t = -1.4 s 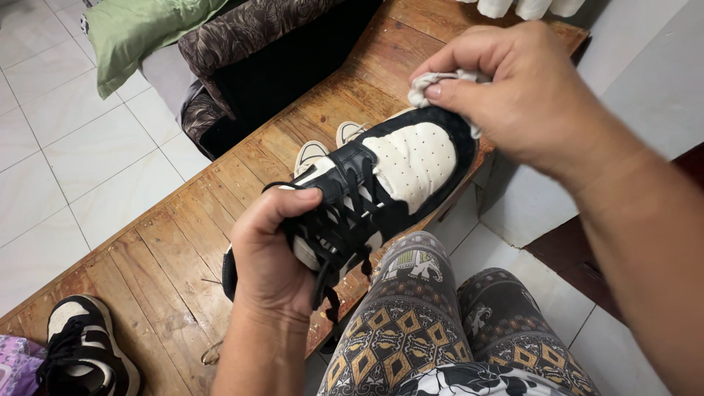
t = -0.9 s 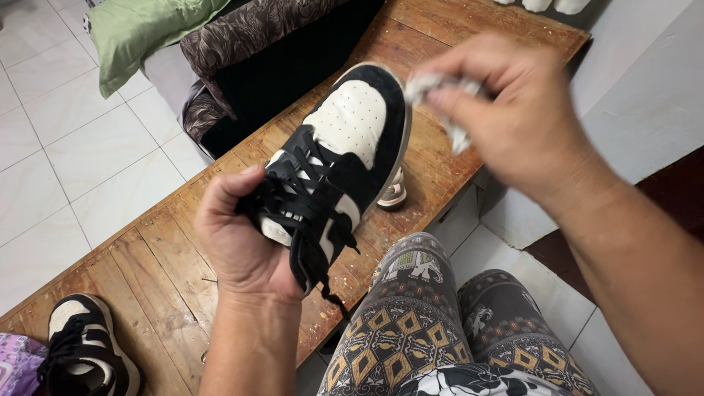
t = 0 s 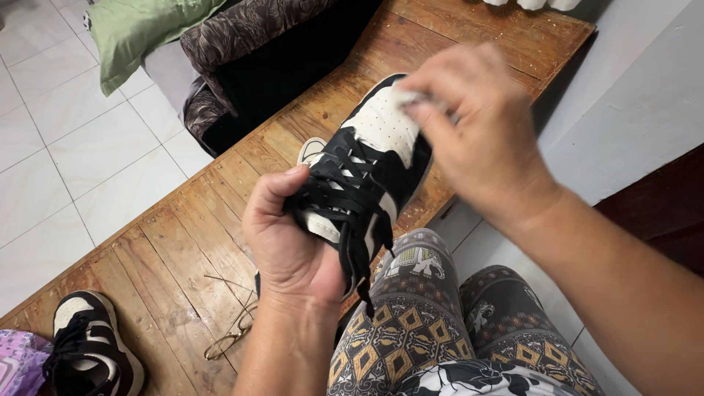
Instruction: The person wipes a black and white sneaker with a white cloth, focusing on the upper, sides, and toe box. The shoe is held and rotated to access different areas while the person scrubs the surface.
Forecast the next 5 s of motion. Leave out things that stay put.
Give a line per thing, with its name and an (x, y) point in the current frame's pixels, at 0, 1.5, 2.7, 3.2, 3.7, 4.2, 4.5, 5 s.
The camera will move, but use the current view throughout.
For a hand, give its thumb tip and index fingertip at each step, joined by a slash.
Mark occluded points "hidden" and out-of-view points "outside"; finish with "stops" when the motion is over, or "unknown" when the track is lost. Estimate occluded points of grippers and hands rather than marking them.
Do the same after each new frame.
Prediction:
black and white sneaker: (357, 176) (340, 186) (351, 184) (353, 181) (360, 172) (360, 174) (358, 178) (354, 176)
crumpled white cloth: (424, 105) (390, 144) (396, 142) (396, 141) (428, 85) (438, 111) (419, 126) (395, 143)
right hand: (407, 102)/(408, 97) (396, 165)/(370, 125) (399, 145)/(377, 123) (402, 146)/(382, 126) (429, 88)/(417, 68) (442, 110)/(421, 88) (422, 133)/(407, 98) (411, 150)/(386, 129)

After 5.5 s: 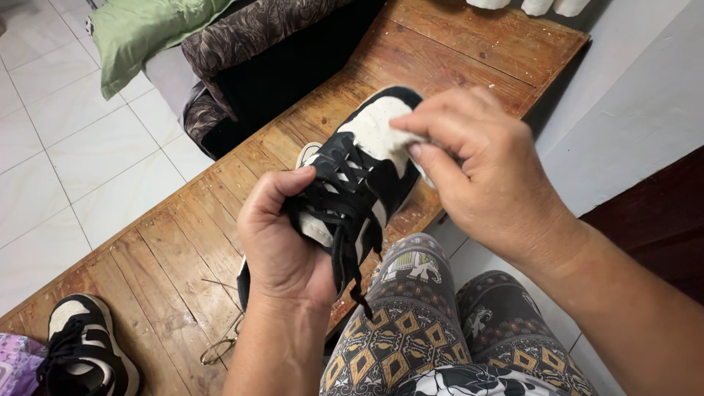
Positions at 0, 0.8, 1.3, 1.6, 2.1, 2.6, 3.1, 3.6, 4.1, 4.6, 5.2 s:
black and white sneaker: (352, 178) (367, 157) (365, 144) (365, 157) (363, 152) (358, 153) (349, 136) (350, 124) (355, 119) (349, 103) (331, 109)
crumpled white cloth: (409, 143) (420, 115) (418, 120) (409, 127) (400, 131) (385, 153) (393, 137) (410, 154) (454, 152) (390, 148) (443, 178)
left hand: (304, 169)/(320, 160) (308, 134)/(358, 134) (352, 163)/(374, 146) (319, 148)/(350, 134) (299, 131)/(353, 119) (284, 136)/(355, 122) (250, 111)/(348, 94) (250, 115)/(359, 89) (233, 107)/(360, 66) (247, 90)/(364, 74) (205, 100)/(331, 60)
right hand: (415, 147)/(398, 129) (423, 117)/(406, 101) (411, 121)/(400, 105) (407, 132)/(394, 114) (400, 127)/(386, 108) (392, 153)/(384, 145) (394, 137)/(384, 131) (367, 171)/(373, 150) (391, 102)/(393, 112) (356, 159)/(360, 140) (401, 181)/(400, 187)

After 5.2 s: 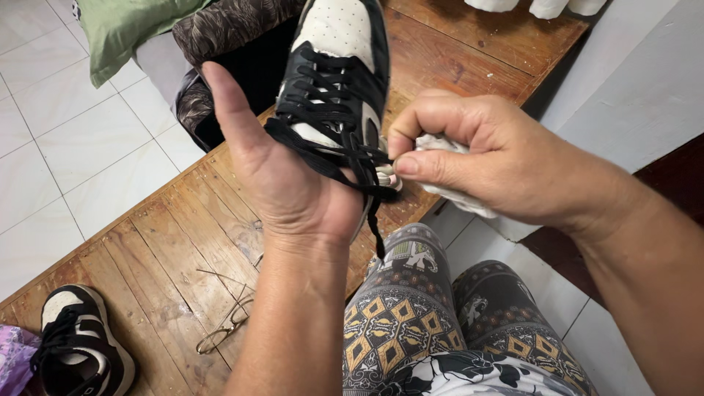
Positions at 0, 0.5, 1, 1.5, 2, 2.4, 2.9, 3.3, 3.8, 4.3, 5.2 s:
black and white sneaker: (332, 93) (346, 89) (386, 139) (365, 91) (362, 96) (373, 88) (375, 90) (369, 91) (371, 92) (362, 91) (372, 98)
crumpled white cloth: (445, 165) (401, 123) (409, 133) (415, 117) (429, 147) (458, 163) (458, 160) (430, 118) (453, 161) (414, 122) (451, 135)
left hand: (201, 80)/(332, 42) (247, 75)/(366, 55) (315, 101)/(399, 77) (263, 82)/(383, 56) (250, 83)/(369, 55) (241, 74)/(382, 53) (250, 80)/(378, 64) (255, 76)/(378, 67) (243, 84)/(376, 59) (271, 85)/(382, 69) (255, 79)/(388, 74)
right hand: (402, 168)/(401, 174) (359, 132)/(364, 128) (362, 89)/(355, 97) (375, 137)/(379, 123) (388, 137)/(390, 144) (412, 115)/(400, 138) (397, 111)/(415, 139) (376, 113)/(381, 108) (408, 110)/(401, 124) (368, 127)/(375, 119) (397, 111)/(394, 96)

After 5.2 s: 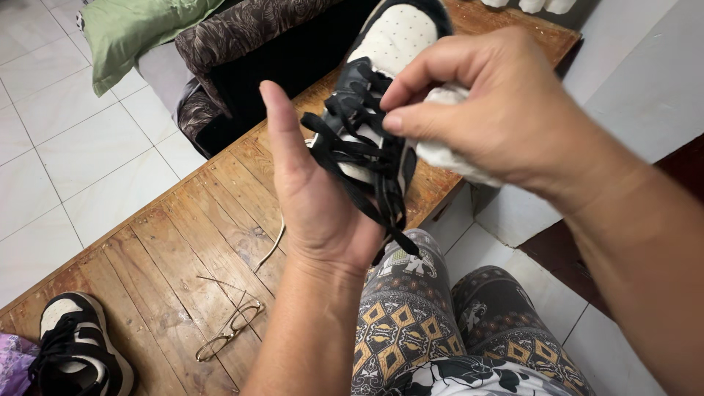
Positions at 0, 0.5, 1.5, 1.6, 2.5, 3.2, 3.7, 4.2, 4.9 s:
black and white sneaker: (372, 108) (370, 112) (372, 114) (369, 112) (375, 109) (376, 115) (382, 124) (385, 125) (397, 126)
crumpled white cloth: (449, 143) (430, 129) (430, 142) (421, 136) (460, 143) (442, 132) (444, 149) (438, 138) (460, 130)
left hand: (257, 89)/(387, 84) (274, 99)/(389, 86) (278, 92)/(389, 77) (287, 92)/(393, 89) (256, 79)/(384, 84) (255, 86)/(379, 85) (264, 102)/(383, 102) (292, 92)/(395, 94) (351, 94)/(403, 95)
right hand: (396, 120)/(394, 105) (385, 128)/(390, 119) (382, 130)/(391, 124) (387, 129)/(393, 122) (407, 108)/(403, 95) (390, 110)/(387, 91) (403, 115)/(408, 112) (394, 109)/(399, 102) (432, 77)/(425, 83)

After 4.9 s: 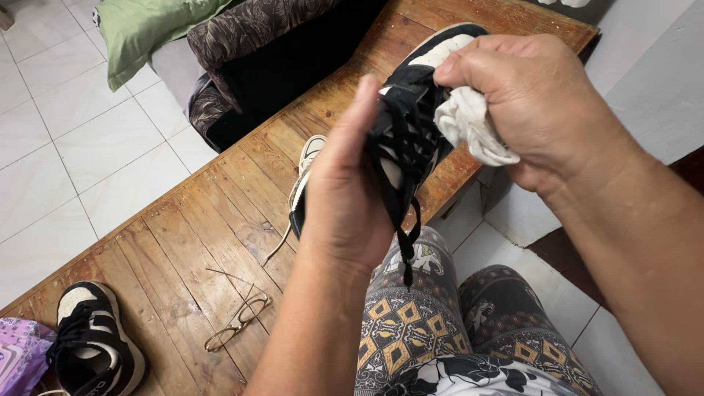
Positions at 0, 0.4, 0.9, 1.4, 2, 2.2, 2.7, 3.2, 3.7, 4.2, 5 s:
black and white sneaker: (407, 119) (387, 106) (386, 95) (393, 101) (386, 113) (384, 107) (381, 103) (374, 105) (384, 109) (379, 112) (369, 133)
crumpled white cloth: (471, 124) (478, 71) (383, 134) (381, 137) (417, 102) (378, 148) (401, 125) (403, 135) (432, 98) (415, 111) (410, 118)
left hand: (361, 87)/(413, 88) (283, 81)/(389, 70) (287, 69)/(397, 71) (283, 86)/(401, 84) (285, 84)/(392, 74) (284, 95)/(383, 84) (275, 88)/(385, 65) (263, 94)/(379, 72) (269, 85)/(388, 66) (254, 89)/(375, 81) (265, 88)/(368, 86)
right hand: (443, 70)/(435, 77) (495, 6)/(494, 10) (385, 127)/(369, 108) (384, 125)/(375, 111) (409, 86)/(396, 72) (390, 151)/(379, 137) (400, 116)/(397, 106) (394, 119)/(391, 107) (432, 87)/(422, 72) (414, 102)/(413, 97) (405, 105)/(396, 92)

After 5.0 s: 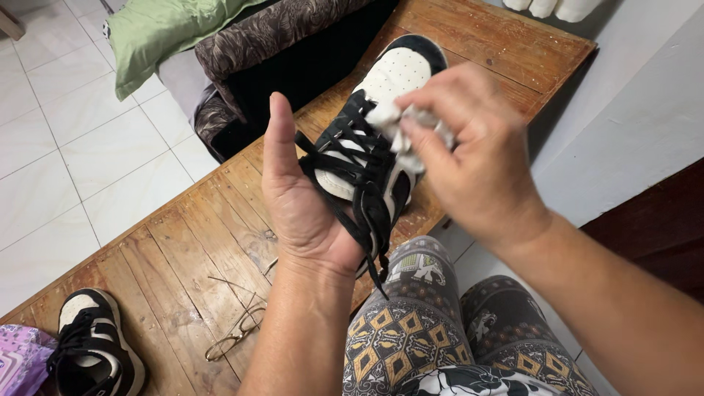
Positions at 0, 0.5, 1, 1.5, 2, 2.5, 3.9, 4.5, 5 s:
black and white sneaker: (368, 145) (377, 146) (385, 146) (389, 154) (393, 157) (397, 153) (394, 154) (392, 159) (393, 152)
crumpled white cloth: (409, 130) (435, 105) (420, 113) (431, 100) (433, 110) (443, 74) (438, 86) (430, 109) (452, 69)
left hand: (268, 102)/(368, 99) (278, 102)/(382, 101) (292, 97)/(389, 102) (311, 101)/(399, 107) (325, 100)/(405, 110) (324, 102)/(404, 110) (315, 94)/(405, 109) (326, 100)/(400, 109) (319, 95)/(399, 112)
right hand: (404, 117)/(396, 105) (427, 93)/(427, 90) (426, 99)/(425, 101) (432, 98)/(425, 87) (432, 97)/(431, 99) (440, 61)/(442, 52) (440, 93)/(434, 71) (421, 127)/(418, 101) (442, 74)/(438, 62)

